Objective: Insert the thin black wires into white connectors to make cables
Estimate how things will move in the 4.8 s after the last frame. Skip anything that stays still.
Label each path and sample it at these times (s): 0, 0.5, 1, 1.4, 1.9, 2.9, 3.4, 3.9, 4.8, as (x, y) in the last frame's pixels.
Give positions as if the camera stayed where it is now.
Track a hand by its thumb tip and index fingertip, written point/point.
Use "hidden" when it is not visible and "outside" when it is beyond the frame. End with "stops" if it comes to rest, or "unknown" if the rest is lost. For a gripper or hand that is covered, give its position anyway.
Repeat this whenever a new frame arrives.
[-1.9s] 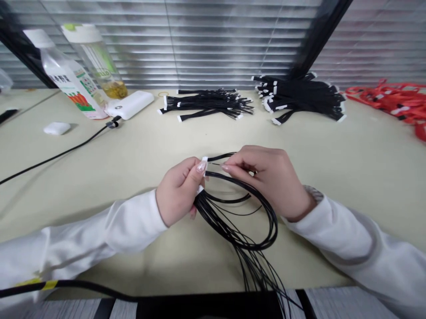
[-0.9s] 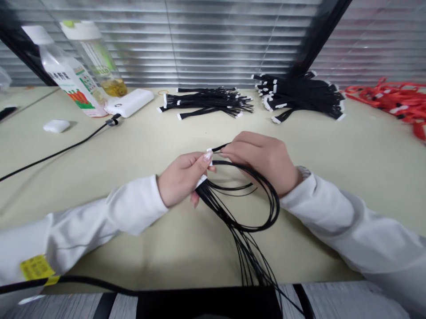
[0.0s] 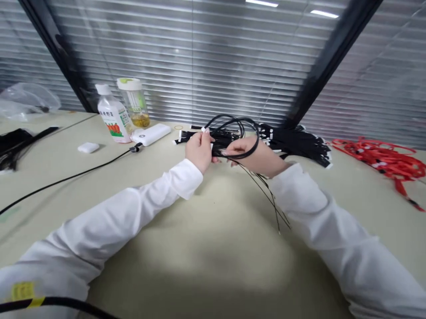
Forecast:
looped black wire bundle with white connectors: (232, 147) (219, 201) (225, 220) (230, 232) (233, 240) (231, 232) (229, 225) (230, 228) (231, 217)
left hand: (208, 129)/(213, 141) (196, 175)/(195, 191) (211, 193)/(207, 206) (216, 201)/(214, 214) (216, 210)/(211, 224) (213, 193)/(210, 207) (209, 189)/(208, 203) (210, 192)/(209, 206) (211, 187)/(208, 202)
right hand: (222, 152)/(233, 162) (205, 201)/(221, 213) (267, 153)/(264, 143) (245, 205)/(245, 209) (237, 208)/(237, 217) (237, 224)/(257, 237) unknown

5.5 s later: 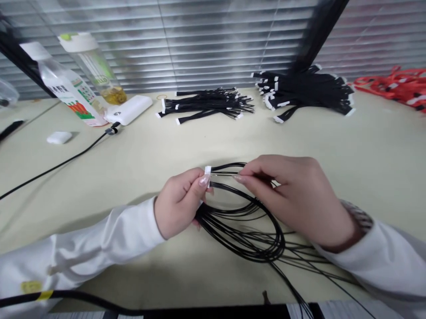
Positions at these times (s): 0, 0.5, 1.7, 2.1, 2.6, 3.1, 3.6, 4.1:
looped black wire bundle with white connectors: (237, 214) (237, 216) (234, 212) (235, 214) (234, 199) (238, 211) (238, 221) (238, 225)
left hand: (211, 175)/(209, 194) (213, 175)/(210, 195) (206, 167)/(207, 185) (208, 171)/(208, 188) (201, 161)/(205, 180) (205, 175)/(206, 192) (212, 190)/(206, 208) (214, 195)/(208, 214)
right hand: (243, 177)/(243, 185) (245, 179)/(241, 185) (228, 213)/(252, 228) (218, 210)/(221, 223) unknown

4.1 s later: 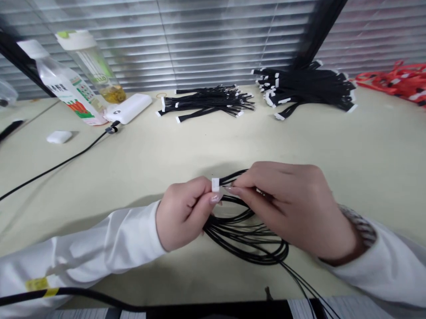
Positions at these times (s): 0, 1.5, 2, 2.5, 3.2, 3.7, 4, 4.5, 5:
looped black wire bundle with white connectors: (241, 222) (236, 205) (236, 204) (239, 201) (240, 217) (241, 217) (242, 222) (239, 209) (239, 209)
left hand: (216, 193)/(210, 211) (202, 168)/(205, 187) (204, 166)/(206, 183) (205, 164)/(207, 183) (208, 176)/(208, 196) (213, 180)/(212, 199) (217, 185)/(213, 203) (204, 166)/(207, 184) (207, 167)/(208, 186)
right hand: (240, 186)/(238, 199) (225, 208)/(230, 223) (238, 202)/(243, 211) (330, 130)/(356, 58) (244, 186)/(241, 194) (244, 184)/(240, 191) (240, 185)/(236, 194) (236, 208)/(263, 223) (224, 209)/(231, 224)

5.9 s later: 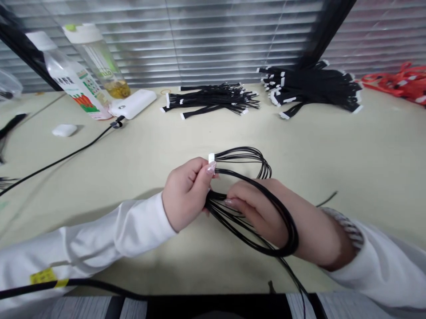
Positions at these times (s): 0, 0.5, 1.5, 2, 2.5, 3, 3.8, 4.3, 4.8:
looped black wire bundle with white connectors: (245, 204) (243, 199) (250, 217) (251, 220) (251, 219) (245, 210) (242, 196) (242, 195) (242, 201)
left hand: (215, 162)/(215, 181) (214, 161)/(215, 180) (222, 186)/(218, 204) (225, 190)/(218, 208) (225, 188)/(217, 207) (223, 174)/(219, 191) (207, 160)/(210, 177) (204, 159)/(210, 176) (215, 164)/(215, 181)
right hand: (232, 200)/(236, 212) (282, 156)/(277, 157) (243, 181)/(244, 196) (246, 184)/(245, 197) (248, 184)/(241, 198) (251, 177)/(252, 182) (240, 202)/(249, 211) (236, 202)/(243, 213) (360, 109)/(356, 74)

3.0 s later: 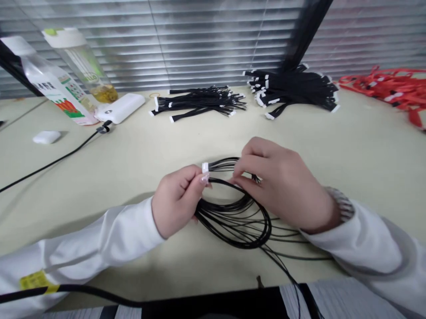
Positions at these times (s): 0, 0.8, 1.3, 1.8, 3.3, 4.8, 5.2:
looped black wire bundle with white connectors: (232, 207) (228, 194) (228, 194) (230, 199) (234, 205) (234, 224) (229, 196)
left hand: (209, 174)/(207, 191) (194, 161)/(198, 177) (190, 159)/(197, 177) (202, 164)/(203, 182) (208, 165)/(207, 185) (218, 175)/(208, 196) (198, 159)/(200, 177)
right hand: (236, 175)/(238, 180) (227, 200)/(237, 208) (223, 200)/(230, 211) (320, 108)/(314, 77) (249, 164)/(244, 165) (235, 188)/(226, 182) (233, 200)/(263, 214)

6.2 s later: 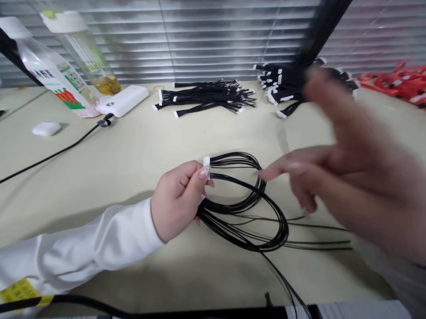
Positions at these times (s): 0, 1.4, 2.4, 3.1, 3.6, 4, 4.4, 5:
looped black wire bundle with white connectors: (240, 206) (242, 224) (237, 205) (239, 206) (240, 209) (241, 213) (242, 209) (246, 227)
left hand: (208, 167)/(208, 189) (218, 185)/(214, 206) (200, 165)/(202, 186) (200, 165)/(203, 188) (201, 167)/(203, 189) (205, 171)/(205, 191) (207, 166)/(208, 185) (215, 177)/(211, 202)
right hand: (294, 164)/(292, 99) (246, 187)/(244, 187) (227, 216)/(226, 230) (231, 207)/(237, 220) (220, 218)/(239, 237) (230, 215)/(233, 229) (401, 104)/(372, 67) (253, 191)/(253, 202)

